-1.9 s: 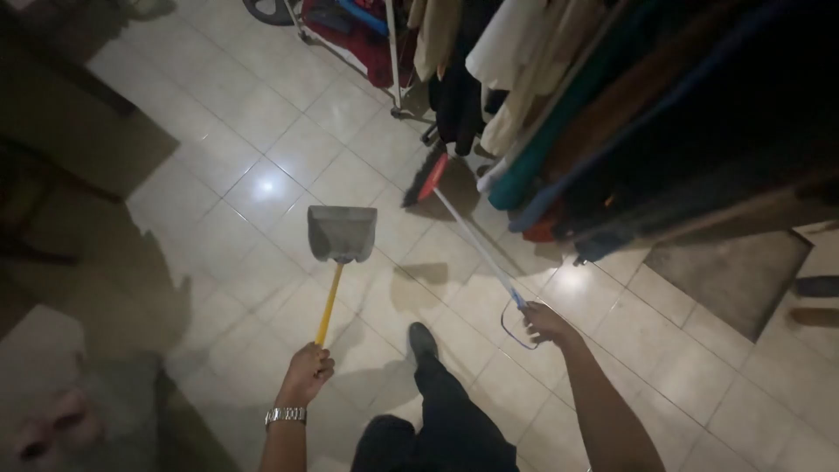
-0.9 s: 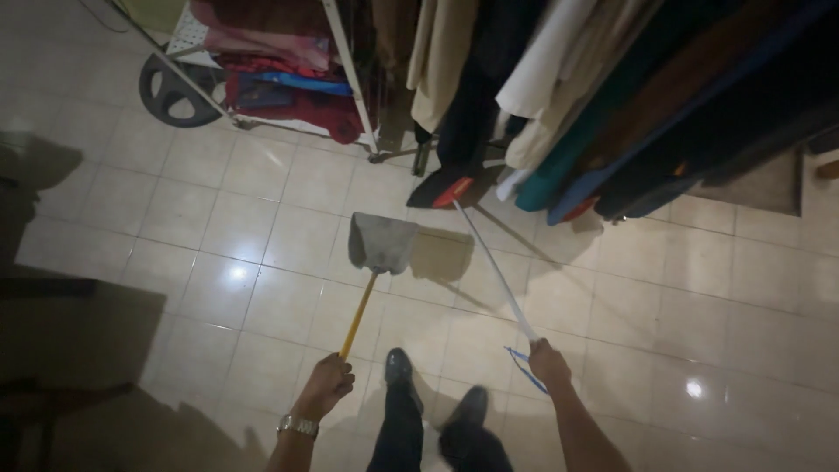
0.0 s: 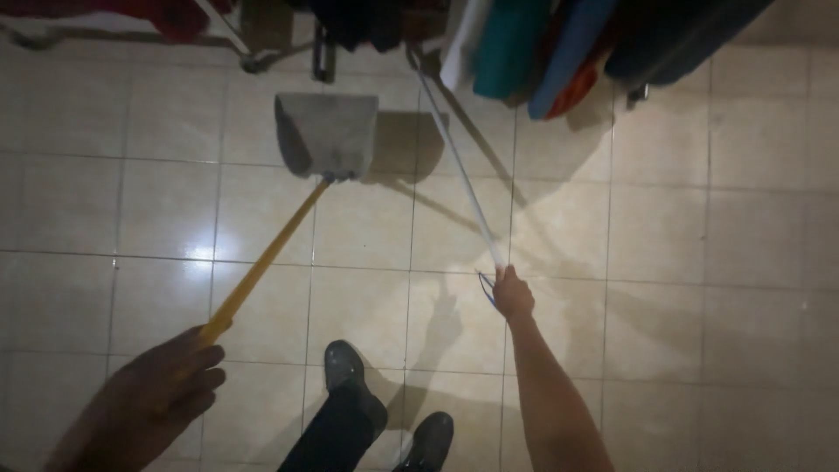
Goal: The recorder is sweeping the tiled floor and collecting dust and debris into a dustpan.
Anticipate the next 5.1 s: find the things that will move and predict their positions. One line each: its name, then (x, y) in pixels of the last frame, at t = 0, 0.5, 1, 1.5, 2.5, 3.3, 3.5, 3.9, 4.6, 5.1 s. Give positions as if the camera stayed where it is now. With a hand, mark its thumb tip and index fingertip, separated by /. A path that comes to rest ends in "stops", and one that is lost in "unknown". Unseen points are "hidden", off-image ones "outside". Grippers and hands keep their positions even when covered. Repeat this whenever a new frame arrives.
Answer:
gray dustpan with yellow handle: (329, 149) (357, 165) (344, 159) (327, 148) (310, 191) (324, 251) (315, 258) (278, 219) (150, 168) (174, 232)
red and black broom with white handle: (452, 151) (468, 171) (491, 124) (501, 175) (576, 293) outside outside (754, 315) (579, 266) (541, 207)
left hand: (220, 388)/(215, 353) (195, 368)/(198, 362) (191, 380)/(187, 365) (158, 384)/(164, 381) (85, 460)/(140, 445) outside outside outside outside outside
right hand: (499, 270)/(505, 277) (485, 265)/(492, 271) (504, 408)/(504, 410) (493, 262)/(493, 269) outside outside outside outside outside outside

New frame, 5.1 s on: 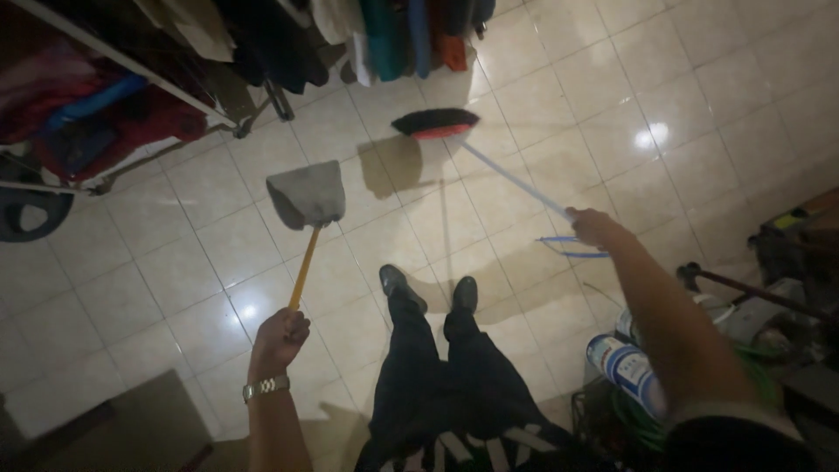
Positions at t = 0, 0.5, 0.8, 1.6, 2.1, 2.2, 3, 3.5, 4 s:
gray dustpan with yellow handle: (312, 203) (372, 219) (408, 222) (419, 229) (431, 215) (432, 213) (440, 204) stops
red and black broom with white handle: (443, 130) (488, 201) (528, 166) (480, 197) (517, 173) (525, 169) (544, 171) (512, 167) (449, 174)
left hand: (293, 312)/(288, 316) (342, 298)/(340, 299) (372, 273)/(371, 274) (395, 279)/(392, 281) (415, 244)/(416, 247) (417, 241)/(418, 243) (430, 212)/(427, 216) (424, 209)/(415, 217) (429, 203)/(419, 211)
right hand: (579, 228)/(569, 208) (661, 337)/(660, 320) (674, 351)/(668, 333) (588, 361)/(579, 358) (664, 375)/(663, 368) (677, 372)/(681, 362) (639, 326)/(642, 314) (627, 322)/(632, 323) (640, 350)/(630, 343)

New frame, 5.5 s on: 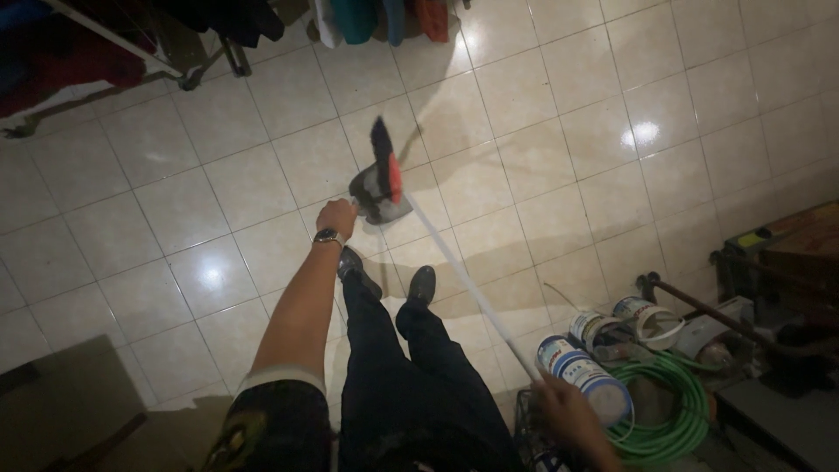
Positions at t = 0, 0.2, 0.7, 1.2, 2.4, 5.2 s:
gray dustpan with yellow handle: (376, 199) (379, 195) (364, 199) (364, 193) (405, 193) hidden
red and black broom with white handle: (392, 174) (405, 154) (378, 174) (416, 167) (708, 268) (656, 237)
left hand: (356, 205)/(347, 213) (348, 209)/(340, 216) (343, 208)/(336, 213) (344, 204)/(333, 207) (335, 248)/(323, 246) unknown
right hand: (540, 385)/(537, 373) (550, 377)/(552, 359) (526, 382)/(528, 370) (524, 389)/(527, 377) (611, 444)/(612, 438) (627, 386)/(624, 377)

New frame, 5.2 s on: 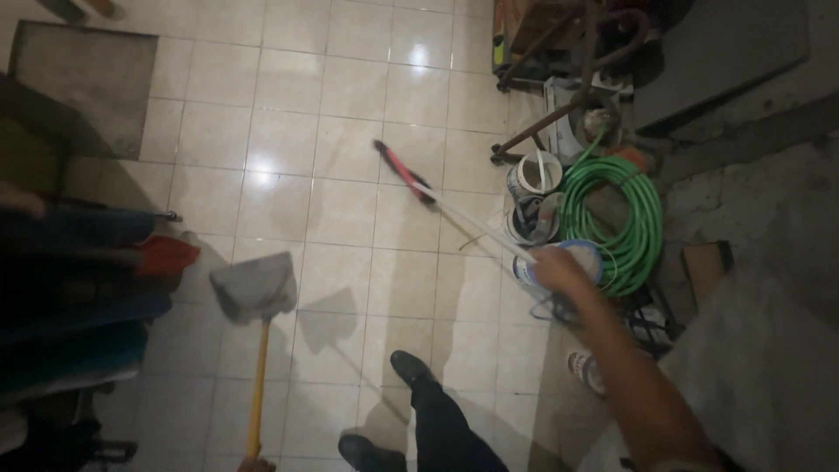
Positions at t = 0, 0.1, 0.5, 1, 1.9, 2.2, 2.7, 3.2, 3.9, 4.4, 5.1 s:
gray dustpan with yellow handle: hidden (257, 291) (226, 299) (188, 379) outside outside outside outside (193, 436) (214, 417) (205, 456)
red and black broom with white handle: (408, 177) (392, 183) (448, 157) (411, 191) (219, 401) (234, 390) (248, 247) (260, 301) (345, 349) (479, 342) (325, 440)
right hand: (534, 264)/(529, 258) (551, 272)/(545, 261) (560, 254)/(559, 248) (473, 269)/(479, 262) (367, 447)/(367, 436) (418, 396)/(420, 381) (372, 270)/(381, 262) (392, 389)/(392, 362) outside outside outside

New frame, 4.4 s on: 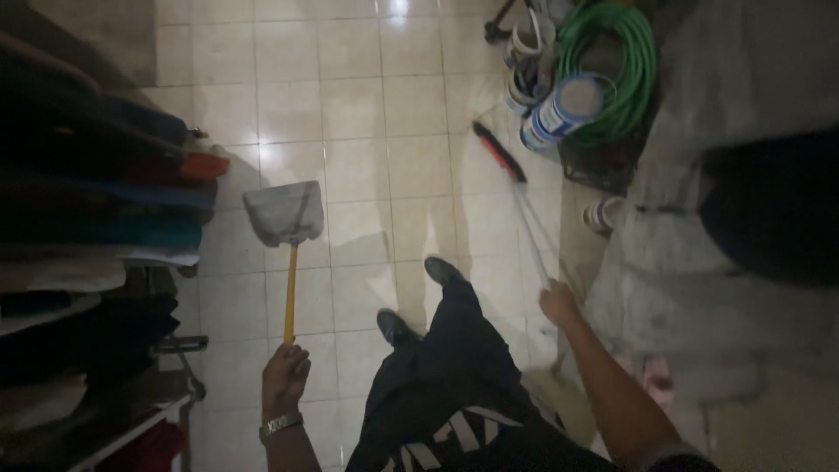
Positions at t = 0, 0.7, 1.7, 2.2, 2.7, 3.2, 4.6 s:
gray dustpan with yellow handle: (288, 222) (286, 255) (348, 248) (341, 223) (334, 223) (320, 230) (174, 286)
red and black broom with white handle: (502, 157) (384, 226) (591, 247) (558, 205) (513, 191) (468, 199) (300, 247)
left hand: (296, 347)/(290, 348) (282, 382)/(281, 371) (304, 367)/(307, 368) (270, 341)/(270, 346) (272, 342)/(269, 337) (270, 341)/(271, 338) (191, 394)/(188, 397)
right hand: (544, 293)/(548, 285) (467, 344)/(465, 350) (549, 340)/(543, 344) (487, 260)/(484, 265) (456, 285)/(466, 284) (528, 343)/(525, 337) (398, 363)/(403, 355)

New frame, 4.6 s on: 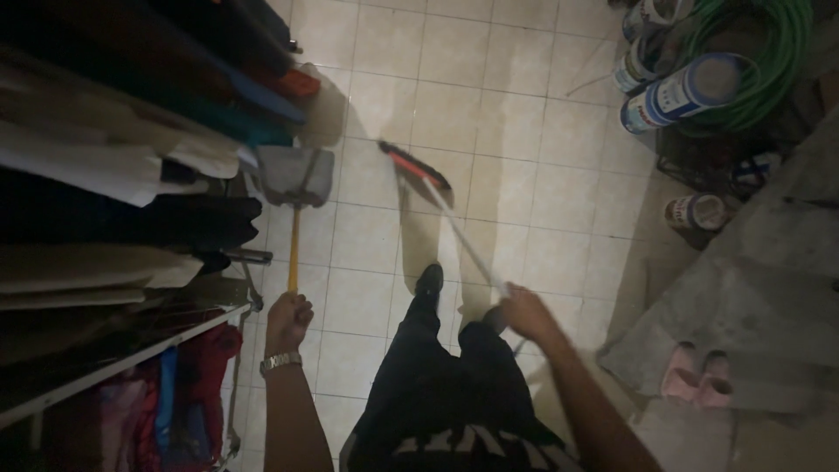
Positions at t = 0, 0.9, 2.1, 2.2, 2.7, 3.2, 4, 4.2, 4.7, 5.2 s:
gray dustpan with yellow handle: (295, 185) (341, 181) (451, 164) (454, 165) (478, 167) (503, 182) (483, 171) (463, 156) (370, 138) (384, 146)
red and black broom with white handle: (418, 172) (430, 175) (657, 238) (668, 247) (670, 267) (651, 276) (580, 224) (531, 202) (461, 177) (579, 206)
left hand: (296, 292)/(295, 294) (314, 292)/(307, 292) (352, 271)/(357, 265) (354, 267)/(358, 263) (372, 269)/(372, 268) (384, 267)/(387, 266) (384, 250)/(381, 245) (371, 253)/(368, 247) (318, 260)/(310, 254) (326, 264)/(326, 254)
right hand: (500, 304)/(504, 299) (545, 328)/(546, 304) (587, 387)/(592, 382) (580, 378)/(585, 374) (573, 395)/(578, 389) (553, 427)/(552, 417) (543, 373)/(540, 357) (522, 359)/(519, 343) (505, 334)/(496, 323) (594, 383)/(589, 371)

